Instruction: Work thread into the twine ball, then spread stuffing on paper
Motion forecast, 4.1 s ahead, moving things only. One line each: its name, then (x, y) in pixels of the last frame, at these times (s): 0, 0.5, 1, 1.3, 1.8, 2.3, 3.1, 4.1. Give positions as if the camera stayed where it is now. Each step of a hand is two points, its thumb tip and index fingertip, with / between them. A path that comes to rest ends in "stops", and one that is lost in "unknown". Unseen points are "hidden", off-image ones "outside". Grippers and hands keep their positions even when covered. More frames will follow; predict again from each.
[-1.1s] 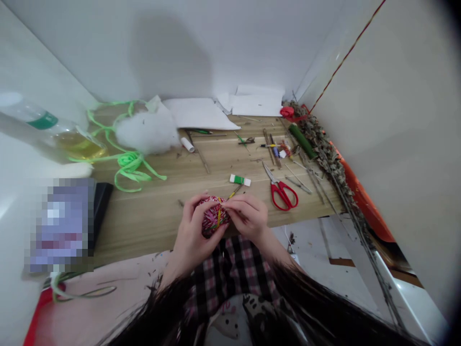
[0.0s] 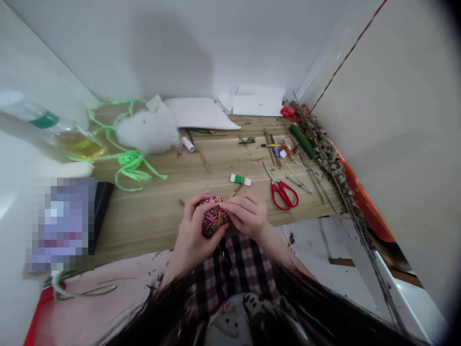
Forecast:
red and white twine ball: (214, 216) (213, 217) (214, 216) (215, 215) (208, 216) (201, 219) (211, 213) (209, 212)
left hand: (222, 222)/(218, 205) (223, 222)/(218, 205) (222, 222)/(217, 206) (222, 224)/(217, 207) (211, 230)/(203, 210) (200, 227)/(194, 207) (199, 211)/(202, 209) (195, 215)/(197, 217)
right hand: (227, 209)/(217, 207) (227, 211)/(216, 209) (223, 217)/(222, 207) (235, 200)/(230, 199) (217, 209)/(209, 196) (202, 227)/(198, 199) stops

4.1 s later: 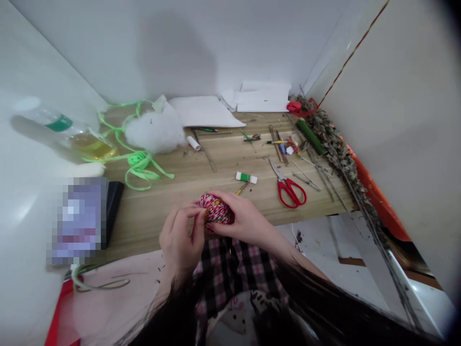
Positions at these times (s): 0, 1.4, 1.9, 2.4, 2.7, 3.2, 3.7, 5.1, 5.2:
left hand: (202, 213)/(204, 214) (202, 215)/(205, 217) (202, 215)/(204, 215) (198, 217)/(202, 216) (200, 215)/(205, 215) (197, 213)/(199, 214) (196, 212)/(199, 213) (193, 212)/(196, 210) (192, 212)/(194, 210)
right hand: (210, 227)/(205, 196) (213, 222)/(215, 193) (213, 222)/(213, 191) (213, 219)/(216, 195) (212, 216)/(216, 195) (218, 202)/(220, 198) (215, 199)/(217, 198) (217, 196)/(221, 198) (217, 196)/(221, 198)

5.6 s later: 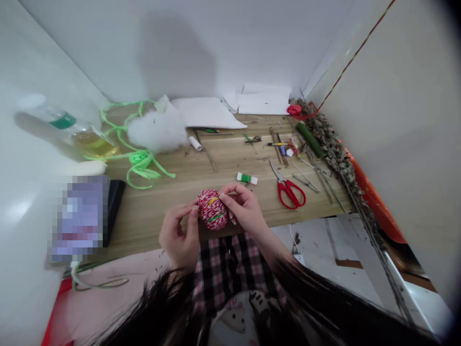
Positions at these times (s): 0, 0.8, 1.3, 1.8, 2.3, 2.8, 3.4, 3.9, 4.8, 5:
red and white twine ball: (213, 209) (213, 209) (213, 210) (212, 210) (211, 210) (211, 211) (223, 207) (235, 206) stops
left hand: (194, 211)/(196, 209) (217, 217)/(199, 194) (218, 217)/(205, 195) (218, 217)/(203, 196) (216, 216)/(193, 194) (216, 216)/(196, 196) (228, 219)/(231, 201) (243, 211)/(243, 194) (239, 209)/(243, 193) (239, 208)/(243, 193)
right hand: (220, 194)/(222, 198) (223, 195)/(225, 198) (230, 193)/(224, 195) (221, 199)/(223, 201) (224, 196)/(226, 199) (233, 191)/(234, 195) (282, 190)/(282, 193) (274, 196)/(276, 190) (256, 216)/(249, 212) (255, 216)/(247, 214)

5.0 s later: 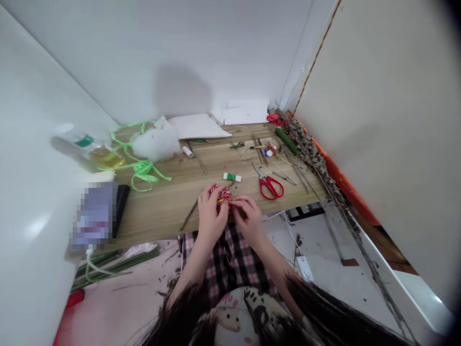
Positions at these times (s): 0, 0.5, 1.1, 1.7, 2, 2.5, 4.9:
left hand: (222, 201)/(226, 188) (223, 202)/(226, 188) (222, 202)/(226, 187) (222, 202)/(226, 188) (223, 203)/(226, 187) (225, 203)/(213, 184) (163, 170)/(141, 146)
right hand: (236, 206)/(228, 204) (234, 212)/(225, 204) (231, 198)/(227, 196) (228, 194)/(226, 196) (224, 196)/(229, 193) (229, 190)/(228, 190) (226, 149)/(225, 146)

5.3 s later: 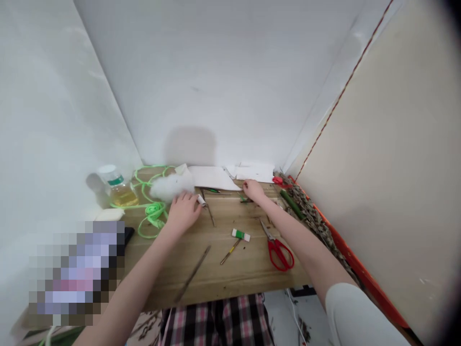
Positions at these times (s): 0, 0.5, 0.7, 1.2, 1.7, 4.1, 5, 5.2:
large white paper towel: (212, 178) (208, 175) (212, 172) (220, 167) (223, 186) (225, 184) (217, 170) (222, 165)
left hand: (199, 204)/(198, 198) (197, 196)/(194, 187) (206, 195)/(203, 186) (213, 177)/(210, 171) (211, 176)/(208, 178) (209, 174)/(204, 175) (217, 145)/(211, 140) (215, 143)/(210, 136)
right hand: (243, 185)/(242, 185) (230, 181)/(229, 183) (238, 167)/(236, 167) (244, 155)/(246, 151) (247, 170)/(249, 166) unknown

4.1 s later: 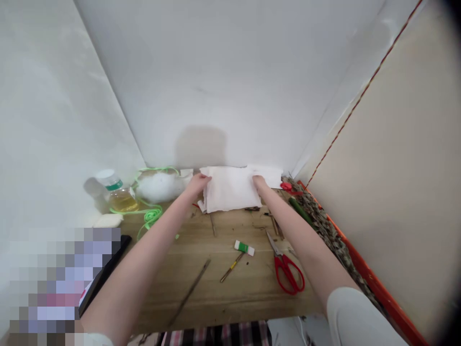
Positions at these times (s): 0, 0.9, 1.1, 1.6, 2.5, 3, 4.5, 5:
large white paper towel: (229, 189) (221, 177) (226, 174) outside outside outside hidden hidden
green thread on white card: (243, 248) (239, 247) hidden hidden hidden hidden (306, 232) (306, 232)
small yellow-handled tool: (232, 267) (229, 269) (231, 267) (229, 243) (240, 224) (276, 223) hidden hidden
long flat stick: (189, 292) (189, 292) (189, 292) (189, 292) (189, 292) (189, 292) (224, 216) (227, 221)
thin brown twig: (213, 224) (213, 224) (213, 224) (213, 224) (213, 224) (213, 224) (218, 223) (226, 220)
left hand: (212, 179)/(208, 180) (220, 150)/(215, 144) (217, 149)/(211, 141) (137, 289)/(139, 263) outside outside unknown

